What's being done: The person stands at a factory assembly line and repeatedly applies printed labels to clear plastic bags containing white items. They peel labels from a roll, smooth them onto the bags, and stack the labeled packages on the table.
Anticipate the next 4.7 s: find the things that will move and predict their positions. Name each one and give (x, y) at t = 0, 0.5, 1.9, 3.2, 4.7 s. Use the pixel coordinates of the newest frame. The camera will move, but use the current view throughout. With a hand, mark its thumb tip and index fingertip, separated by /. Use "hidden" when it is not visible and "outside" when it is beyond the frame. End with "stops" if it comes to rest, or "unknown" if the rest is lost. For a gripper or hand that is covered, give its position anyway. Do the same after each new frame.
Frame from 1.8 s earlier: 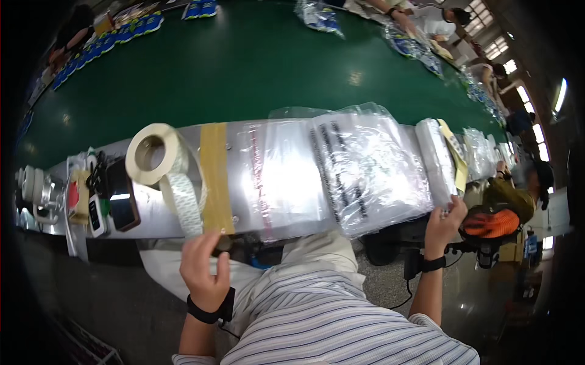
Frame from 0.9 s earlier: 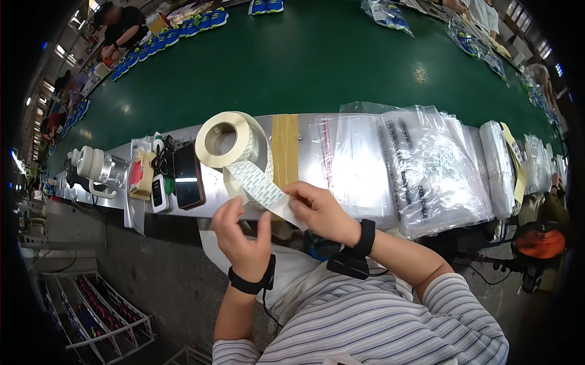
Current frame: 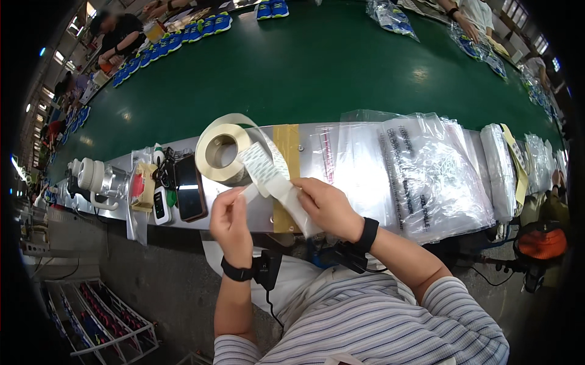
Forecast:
clear plastic bag: (356, 173) (353, 176) (429, 172) hidden hidden
clear plastic bag: hidden hidden (357, 179) (355, 177) (386, 174)
left hand: (245, 196)/(247, 191) (340, 244)/(330, 209) (325, 195)/(314, 181) (313, 228)/(313, 212) (334, 197)/(341, 187)
right hand: (298, 198)/(295, 186) (366, 184)/(372, 182) (467, 170)/(468, 168) (329, 197)/(340, 190) (393, 189)/(394, 186)

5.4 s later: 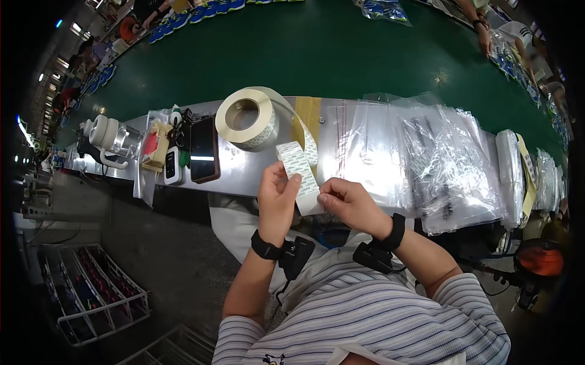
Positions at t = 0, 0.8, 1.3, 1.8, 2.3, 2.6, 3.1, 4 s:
roll of printed labels: (248, 120) (249, 120) (249, 120) (249, 120) (249, 120) (247, 120) (260, 117) hidden
clear plastic bag: (375, 157) (374, 155) (388, 148) (388, 152) (450, 159) (446, 154) hidden hidden
small white label: (306, 187) (353, 163) (381, 149) hidden hidden hidden hidden hidden
left hand: (294, 177)/(286, 167) (362, 216)/(355, 188) (367, 139)/(391, 149) (332, 151)/(364, 163) (315, 181)/(307, 158) (294, 195)/(285, 182) (301, 159)/(283, 145) (333, 215)/(333, 182)
right hand: (320, 200)/(320, 198) (363, 164)/(376, 162) (396, 165)/(392, 166) (370, 202)/(378, 180) (487, 194)/(491, 191) (417, 171)/(422, 158) (317, 163)/(318, 159) (340, 169)/(350, 163)

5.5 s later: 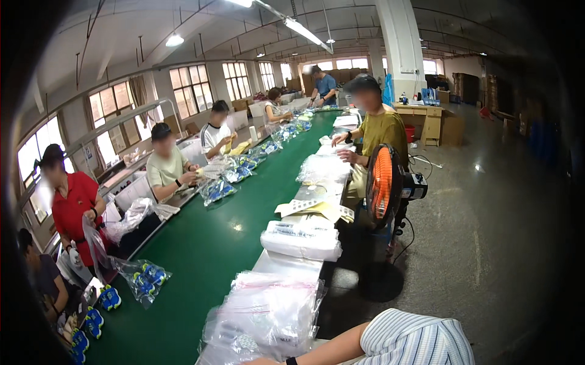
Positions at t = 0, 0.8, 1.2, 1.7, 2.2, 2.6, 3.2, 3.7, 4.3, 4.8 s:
clear plastic bag: hidden hidden outside outside outside outside (234, 363) outside (258, 318) hidden
left hand: outside outside outside outside outside outside outside/(237, 364) outside outside outside
right hand: outside outside outside outside outside/(248, 364) outside (239, 358)/(243, 360) outside (286, 304)/(280, 296) outside

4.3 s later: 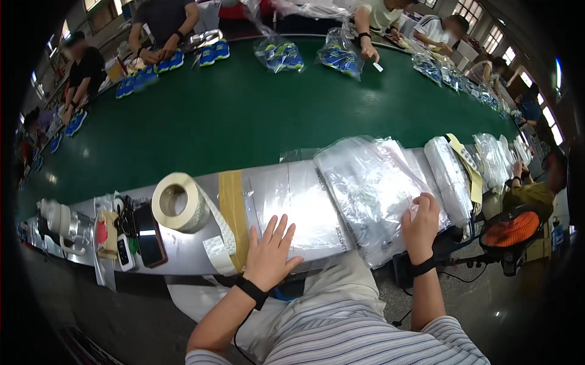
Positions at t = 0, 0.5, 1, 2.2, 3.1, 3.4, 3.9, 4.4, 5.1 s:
clear plastic bag: (297, 210) (297, 210) (297, 210) (297, 210) (296, 208) (296, 207) (308, 206) (301, 207) (369, 197)
left hand: (299, 260)/(290, 228) (226, 255)/(224, 249) (239, 264)/(219, 249) (211, 253)/(215, 250) (276, 267)/(269, 239) (273, 271)/(270, 249) (268, 205)/(282, 213) (270, 199)/(312, 206) (320, 250)/(303, 215)
right hand: (409, 210)/(416, 200) (250, 263)/(248, 250) (263, 254)/(253, 247) (221, 258)/(214, 251) (275, 213)/(287, 206) (281, 221)/(288, 216) (287, 220)/(288, 218) (294, 261)/(295, 231) (401, 207)/(406, 202)

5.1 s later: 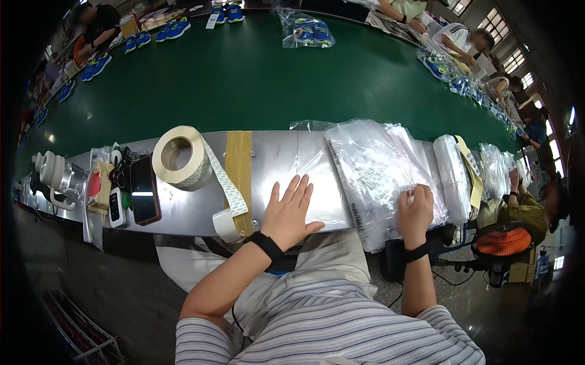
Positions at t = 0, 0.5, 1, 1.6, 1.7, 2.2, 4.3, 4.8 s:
left hand: (320, 224)/(309, 186) (245, 241)/(219, 219) (239, 235)/(213, 213) (240, 237)/(202, 206) (238, 238)/(202, 206) (251, 242)/(219, 210) (207, 221)/(205, 216) (230, 192)/(224, 206)
right hand: (406, 193)/(411, 190) (381, 191)/(382, 175) (246, 234)/(246, 225) (244, 218)/(240, 208) (241, 216)/(237, 205) (244, 215)/(234, 202) (243, 251)/(240, 250) (232, 265)/(230, 260)

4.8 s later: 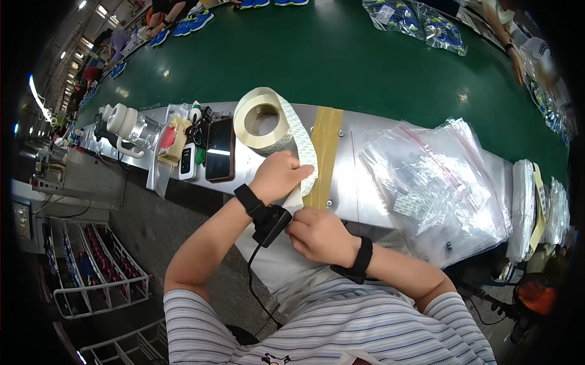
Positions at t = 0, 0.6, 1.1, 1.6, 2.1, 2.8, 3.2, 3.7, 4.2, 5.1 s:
stack of clear plastic bags: (435, 190) (435, 190) (435, 190) (435, 190) (435, 190) (441, 184) (442, 181) (426, 186) (407, 186) (398, 186)
clear plastic bag: hidden (377, 183) (377, 183) (383, 179) (425, 170) hidden hidden hidden hidden hidden
small white label: (310, 229) (320, 225) (352, 215) hidden hidden hidden hidden hidden hidden hidden
left hand: (311, 168)/(302, 180) (289, 179)/(275, 160) (352, 223)/(349, 210) (364, 247)/(356, 207) (393, 169)/(407, 172) (329, 216)/(337, 231) (372, 202)/(377, 207) (311, 189)/(353, 190) (329, 190)/(341, 183) (327, 200)/(332, 191)
right hand: (294, 239)/(294, 234) (339, 238)/(327, 230) (375, 222)/(380, 197) (385, 192)/(395, 189) (426, 180)/(424, 182) (472, 206)/(501, 185) (477, 197)/(490, 186) (340, 214)/(349, 195) (484, 205)/(499, 202) (344, 247)/(353, 210)

